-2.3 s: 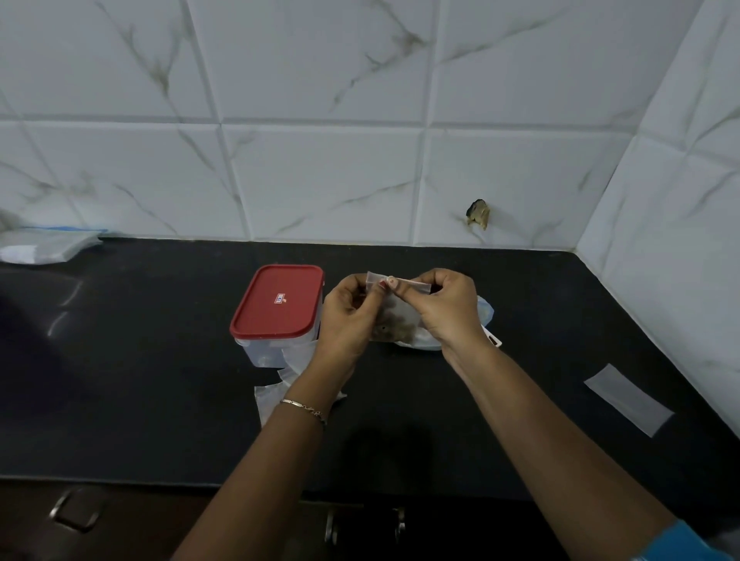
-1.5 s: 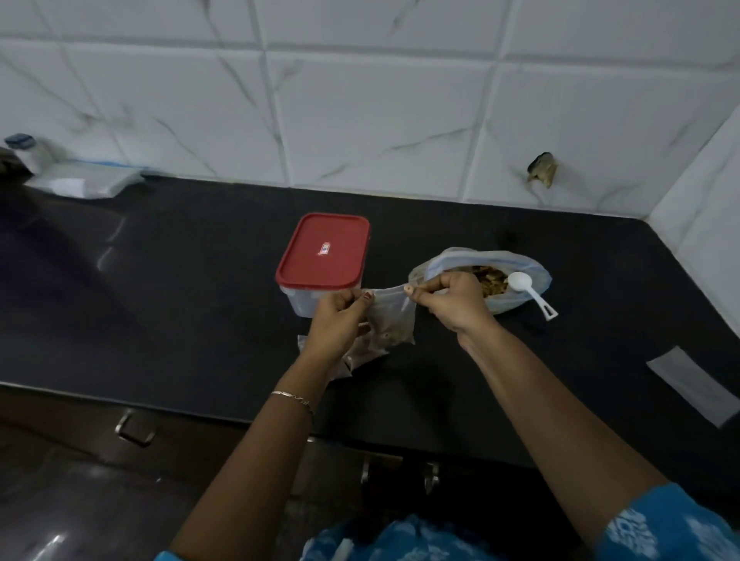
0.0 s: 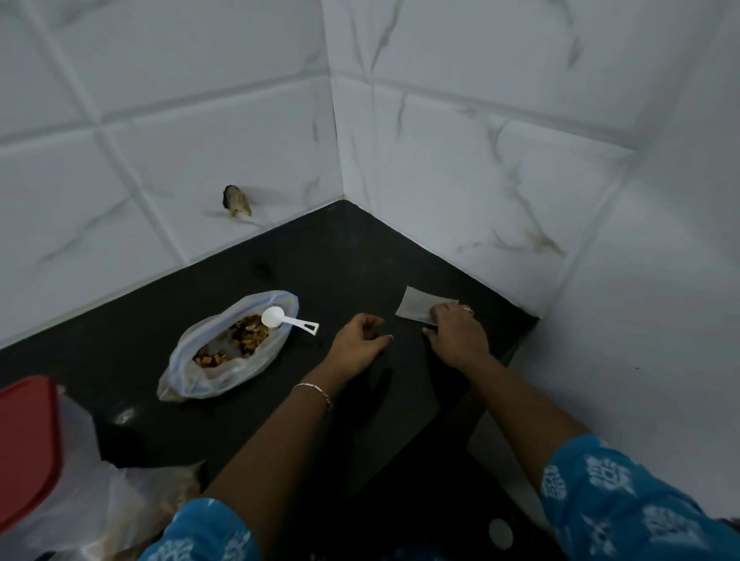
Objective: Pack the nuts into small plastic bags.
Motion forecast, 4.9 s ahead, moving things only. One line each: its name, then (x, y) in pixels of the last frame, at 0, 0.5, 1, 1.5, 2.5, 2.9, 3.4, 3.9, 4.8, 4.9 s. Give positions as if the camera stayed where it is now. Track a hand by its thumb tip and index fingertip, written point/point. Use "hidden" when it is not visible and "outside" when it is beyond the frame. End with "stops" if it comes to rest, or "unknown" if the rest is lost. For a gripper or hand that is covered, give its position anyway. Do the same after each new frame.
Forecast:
small clear zip bag: (425, 308) (402, 302) (319, 327) (226, 376) (176, 397) (180, 402) (200, 402) (204, 388) (202, 405) (203, 404)
left hand: (390, 337)/(384, 321) (382, 319)/(372, 306) (289, 309)/(295, 308) (203, 381)/(210, 377) (195, 403)/(194, 396) (170, 402)/(169, 417) (190, 390)/(183, 402) (245, 396)/(184, 356) (231, 395)/(195, 378) (233, 396)/(192, 379)
right hand: (423, 326)/(432, 308) (416, 312)/(416, 309) (333, 320)/(330, 326) (254, 349)/(257, 331) (201, 393)/(194, 397) (225, 382)/(226, 374) (210, 357)/(225, 367) (231, 362)/(218, 361) (303, 331)/(302, 316) (302, 332)/(305, 321)

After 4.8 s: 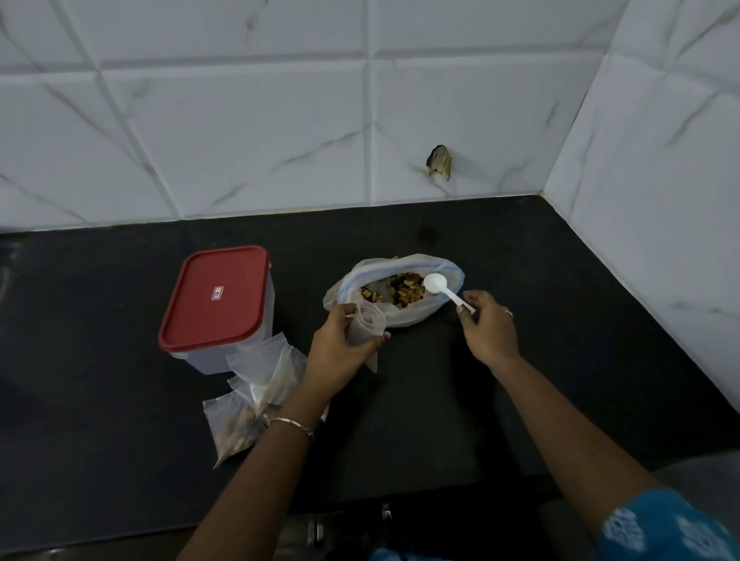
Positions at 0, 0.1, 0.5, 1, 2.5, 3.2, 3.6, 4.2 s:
white plastic measuring spoon: (446, 291) (447, 292) (403, 286) hidden hidden (384, 284) (385, 287) (392, 293)
left hand: (385, 334)/(361, 304) (384, 335)/(356, 303) (384, 332)/(363, 317) (382, 318)/(366, 307) (390, 323)/(372, 314) (394, 326)/(377, 313) (394, 325)/(381, 313) (388, 325)/(383, 311)
right hand: (459, 310)/(463, 295) (457, 310)/(464, 301) (430, 297)/(416, 283) (384, 283)/(379, 270) (388, 283)/(373, 282) (401, 287)/(384, 285) (409, 294)/(391, 289) (400, 297)/(392, 303)

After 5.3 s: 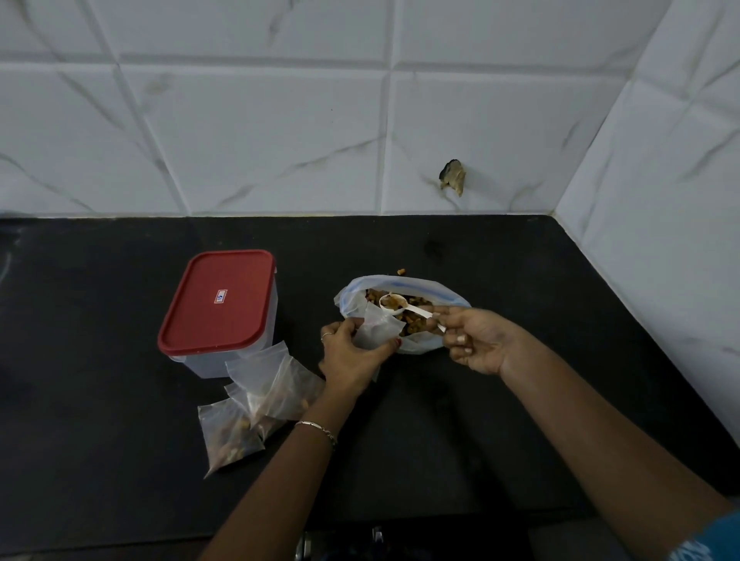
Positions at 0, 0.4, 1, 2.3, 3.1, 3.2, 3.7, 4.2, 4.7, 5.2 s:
small clear zip bag: (377, 332) (370, 327) (369, 328) (362, 345) (374, 359) (374, 358) (372, 359) (376, 363) (385, 370) (394, 369)
white plastic measuring spoon: (407, 308) (396, 314) (376, 312) (399, 304) (413, 322) (413, 324) (407, 312) (407, 326) (423, 330) (422, 336)
left hand: (403, 340)/(371, 325) (391, 331)/(359, 315) (392, 323)/(373, 321) (380, 343)/(370, 337) (393, 357)/(385, 355) (393, 358)/(387, 358) (390, 360)/(388, 358) (398, 360)/(388, 358) (401, 368)/(395, 370) (411, 369)/(410, 361)
right hand: (435, 320)/(421, 314) (419, 312)/(398, 308) (420, 327)/(400, 318) (434, 315)/(408, 302) (435, 324)/(421, 315) (436, 328)/(422, 318) (436, 336)/(419, 318) (447, 328)/(422, 327) (446, 332)/(431, 325) (439, 351)/(427, 335)

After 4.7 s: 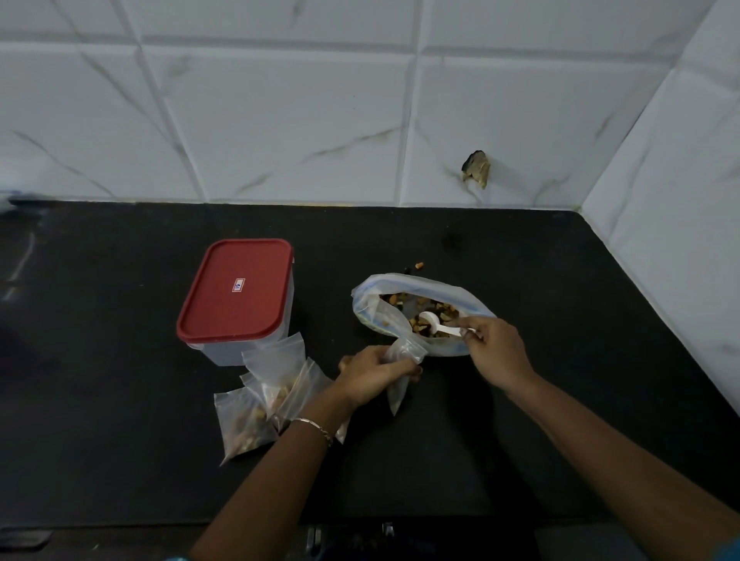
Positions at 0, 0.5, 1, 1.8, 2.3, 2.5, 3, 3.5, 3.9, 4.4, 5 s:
small clear zip bag: (402, 367) (411, 366) (410, 362) (397, 343) (407, 336) (405, 340) (408, 341) (421, 339) (409, 355) (408, 358) (413, 359)
white plastic measuring spoon: (441, 326) (440, 333) (441, 327) (445, 308) (433, 318) (427, 328) (418, 325) (467, 323) (454, 322) (448, 335) (446, 341)
large open plastic bag of nuts: (422, 313) (425, 309) (428, 308) (439, 338) stops
left hand: (419, 366)/(411, 367) (429, 367)/(427, 358) (435, 360)/(428, 361) (418, 347)/(406, 332) (426, 337)/(409, 327) (429, 337)/(408, 334) (432, 337)/(412, 330) (434, 337)/(420, 316) (422, 358)/(409, 341) (420, 364)/(410, 347) (427, 366)/(422, 347)
right hand: (465, 330)/(449, 321) (457, 349)/(445, 332) (453, 337)/(445, 340) (476, 324)/(461, 317) (469, 325)/(449, 321) (457, 324)/(435, 326) (462, 346)/(443, 338) (498, 330)/(480, 314) (472, 338)/(458, 319) (466, 340)/(454, 326) (468, 354)/(453, 339)

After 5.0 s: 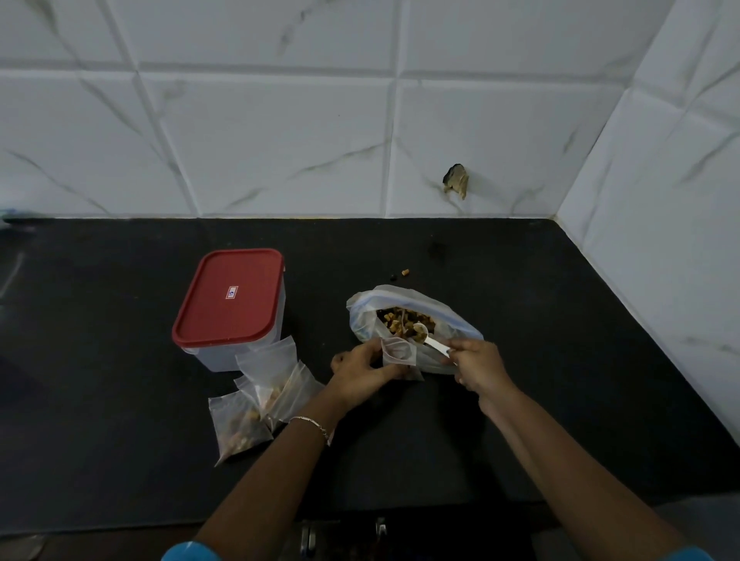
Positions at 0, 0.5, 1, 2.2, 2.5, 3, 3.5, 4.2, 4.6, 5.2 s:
small clear zip bag: (400, 357) (402, 357) (403, 355) (410, 348) (411, 348) (410, 345) (413, 343) (411, 350) (412, 347) (390, 255)
white plastic measuring spoon: (431, 341) (436, 337) (440, 343) (424, 348) (426, 341) (461, 338) (479, 339) (488, 371) (496, 401) (496, 401)
left hand: (413, 363)/(408, 347) (418, 361)/(408, 346) (421, 350)/(406, 342) (425, 340)/(408, 341) (426, 340)/(406, 338) (421, 338)/(407, 346) (417, 331)/(410, 335) (414, 351)/(398, 339) (398, 334)/(396, 332) (363, 212)/(367, 214)
right hand: (453, 353)/(438, 339) (456, 348)/(445, 339) (464, 350)/(449, 340) (455, 352)/(434, 335) (463, 349)/(437, 330) (482, 351)/(469, 337) (495, 346)/(490, 343) (452, 354)/(439, 325) (428, 329)/(423, 325) (425, 223)/(446, 195)

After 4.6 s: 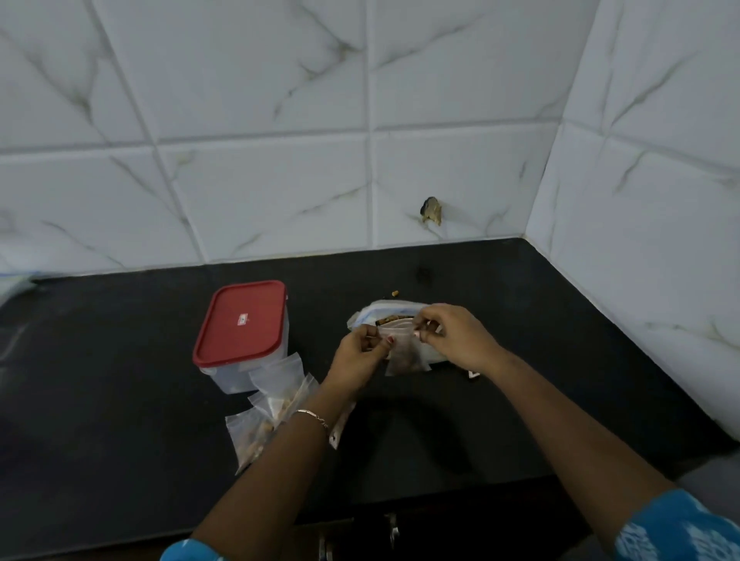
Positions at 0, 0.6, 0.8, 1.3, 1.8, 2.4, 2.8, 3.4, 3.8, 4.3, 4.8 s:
small clear zip bag: (404, 349) (374, 265) (375, 257) (382, 270) (399, 273) (409, 279) (406, 280) (388, 280) (379, 282) (374, 322) (371, 375)
left hand: (390, 339)/(389, 339) (349, 233)/(352, 235) (348, 232)/(351, 233) (349, 237)/(354, 241) (369, 246)/(378, 255) (387, 248)/(390, 252) (395, 255)/(399, 256) (370, 257)/(371, 266) (360, 257)/(364, 264) (361, 301)/(363, 306) (364, 354)/(366, 355)
right hand: (416, 332)/(411, 329) (398, 237)/(411, 214) (402, 234)/(418, 213) (404, 226)/(391, 233) (418, 235)/(408, 247) (405, 250)/(403, 255) (402, 254)/(401, 257) (412, 254)/(415, 255) (402, 258)/(399, 260) (385, 297)/(377, 298) (369, 351)/(368, 348)

